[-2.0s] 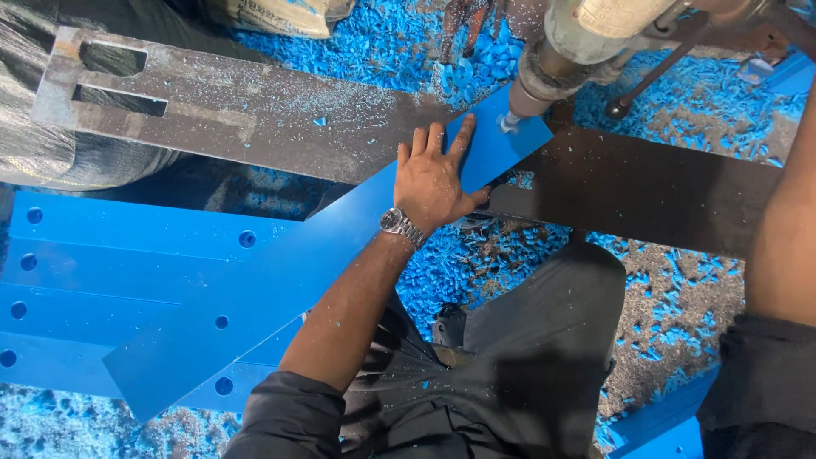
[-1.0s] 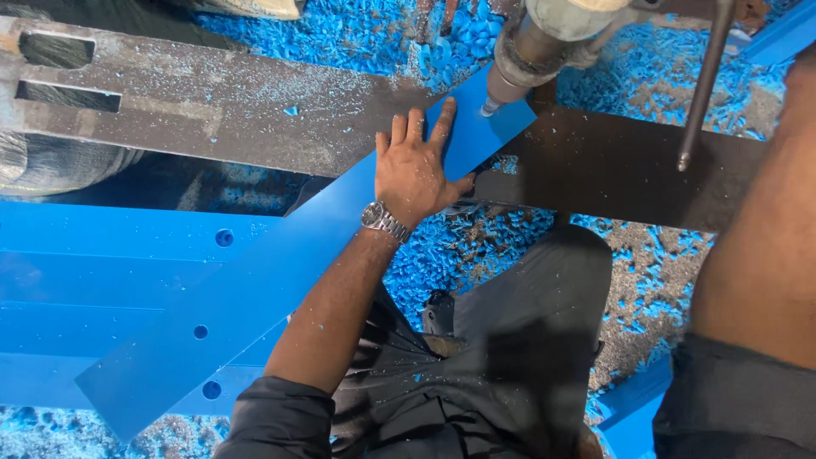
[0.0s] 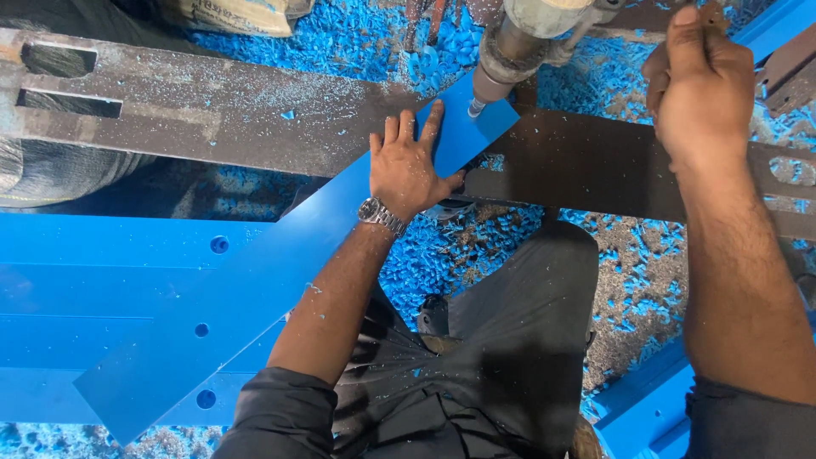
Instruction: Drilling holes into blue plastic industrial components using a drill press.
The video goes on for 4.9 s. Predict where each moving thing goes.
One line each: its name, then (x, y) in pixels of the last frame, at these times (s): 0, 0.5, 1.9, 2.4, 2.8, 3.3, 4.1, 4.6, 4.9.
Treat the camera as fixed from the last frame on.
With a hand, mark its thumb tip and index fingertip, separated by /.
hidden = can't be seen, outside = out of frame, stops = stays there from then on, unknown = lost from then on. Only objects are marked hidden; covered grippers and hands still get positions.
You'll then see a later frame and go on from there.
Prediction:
long blue plastic plank with holes: (298, 252) (299, 255) (299, 261) (293, 244) (294, 250) (291, 237) (299, 237) stops
metal spoked drill press feed handle: (695, 19) (685, 29) (671, 27) (662, 23) (664, 27) (662, 21) (655, 23) (657, 26) (650, 24)
left hand: (459, 182)/(437, 99) (461, 184)/(438, 101) (460, 184)/(420, 101) (448, 186)/(395, 114) (443, 189)/(390, 120) (432, 193)/(383, 121) (432, 194)/(380, 126) stops
right hand: (688, 21)/(655, 79) (676, 30)/(649, 95) (659, 39)/(635, 96) (651, 40)/(626, 91) (654, 38)/(628, 85) (650, 40)/(623, 77) (647, 32)/(617, 66) (643, 35)/(614, 64) (639, 30)/(611, 64)

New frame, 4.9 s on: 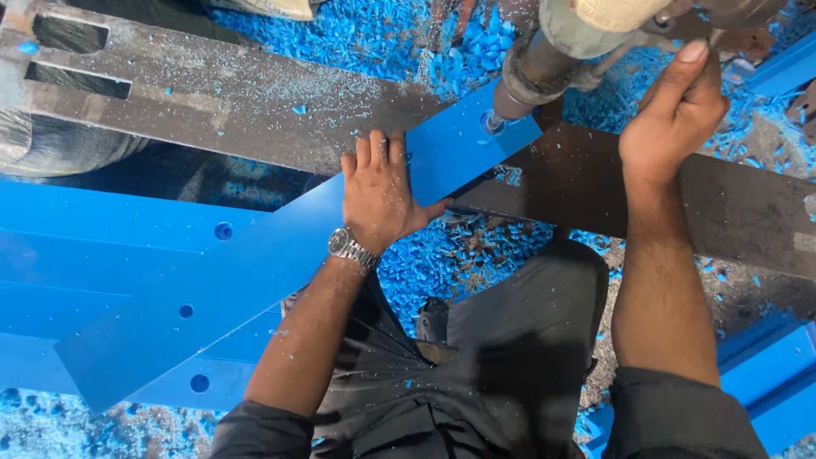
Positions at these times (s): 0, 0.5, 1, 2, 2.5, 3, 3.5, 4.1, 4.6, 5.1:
metal spoked drill press feed handle: (710, 46) (704, 58) (698, 50) (703, 64) (702, 52) (695, 56) stops
left hand: (444, 205)/(394, 129) (442, 207)/(394, 129) (443, 205)/(393, 130) (449, 206)/(393, 131) (441, 204)/(392, 135) (438, 205)/(392, 140) (432, 193)/(390, 113) (434, 220)/(421, 169) (460, 197)/(409, 115) (455, 199)/(408, 119)
right hand: (697, 52)/(658, 84) (664, 55)/(652, 99) (661, 49)/(643, 87) (671, 58)/(649, 91) (667, 49)/(645, 80) (663, 48)/(643, 89) (661, 50)/(638, 78) (667, 48)/(644, 89) (664, 47)/(642, 80) (663, 47)/(640, 82)

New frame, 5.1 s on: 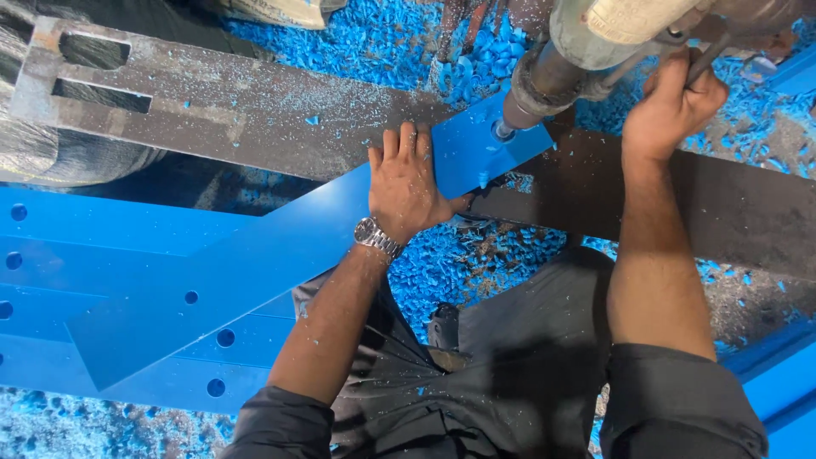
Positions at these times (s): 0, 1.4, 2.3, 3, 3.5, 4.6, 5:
long blue plastic plank with holes: (314, 237) (317, 232) (307, 228) (315, 243) (316, 255) (319, 256) (313, 268)
metal spoked drill press feed handle: (709, 55) (714, 56) (717, 58) (716, 64) (733, 91) hidden hidden
left hand: (464, 201)/(418, 122) (467, 206)/(421, 124) (464, 217)/(424, 131) (469, 218)/(427, 135) (476, 219)/(431, 136) (477, 226)/(432, 144) (476, 252)/(438, 169)
right hand: (676, 48)/(652, 84) (690, 44)/(668, 64) (704, 62)/(708, 52) (700, 62)/(691, 59) (689, 72)/(673, 97) unknown

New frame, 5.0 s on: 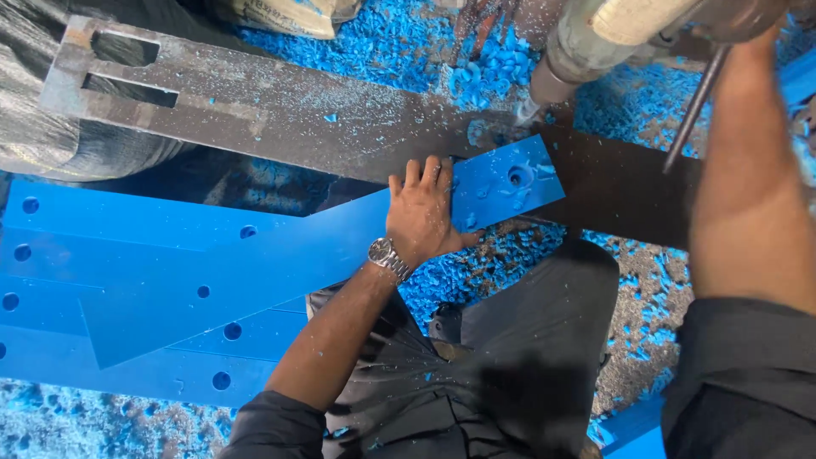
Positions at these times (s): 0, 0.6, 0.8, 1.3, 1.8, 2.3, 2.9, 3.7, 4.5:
long blue plastic plank with holes: (324, 251) (326, 263) (325, 265) (329, 265) (330, 267) (329, 261) (319, 261) (294, 222) (606, 306)
left hand: (478, 239)/(443, 161) (478, 307)/(486, 223) (480, 314)/(491, 229) (482, 316)/(494, 231) (484, 316)/(495, 230) (600, 345)/(605, 269) (462, 381)/(463, 355) (317, 331)/(307, 311) (493, 335)/(514, 267)

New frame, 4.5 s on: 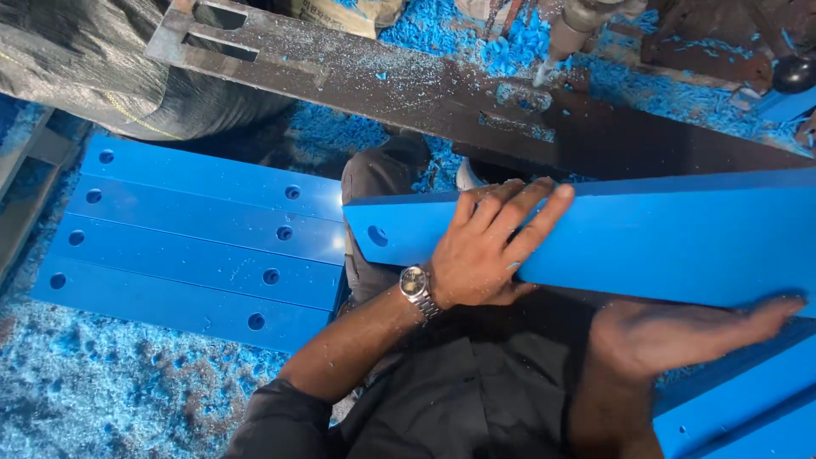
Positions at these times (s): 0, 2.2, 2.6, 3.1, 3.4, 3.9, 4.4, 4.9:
long blue plastic plank with holes: (637, 240) (406, 191) (403, 196) (416, 172) (422, 163) (419, 163) (424, 146) (426, 160)
metal spoked drill press feed handle: (771, 36) hidden (688, 31) (700, 30) stops
left hand: (528, 281)/(557, 191) (452, 223)/(460, 152) (456, 222)/(463, 151) (476, 178)/(476, 106) (489, 163)/(486, 95) (497, 162)/(498, 83) (496, 145)/(495, 67) (501, 163)/(503, 84)

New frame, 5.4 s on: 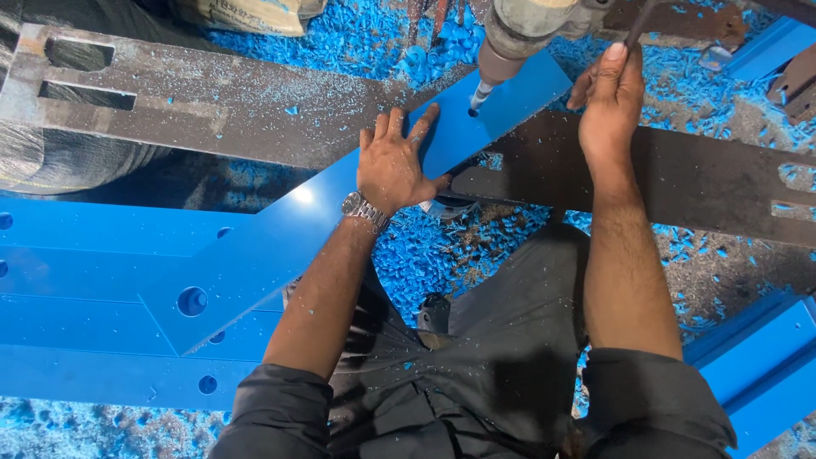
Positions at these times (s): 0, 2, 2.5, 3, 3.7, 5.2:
metal spoked drill press feed handle: (639, 26) hidden hidden (631, 33) (707, 36) (682, 49)
left hand: (444, 187)/(434, 104) (446, 188)/(432, 106) (447, 188)/(433, 105) (449, 184)/(435, 103) (455, 182)/(440, 100) (468, 180)/(420, 102)

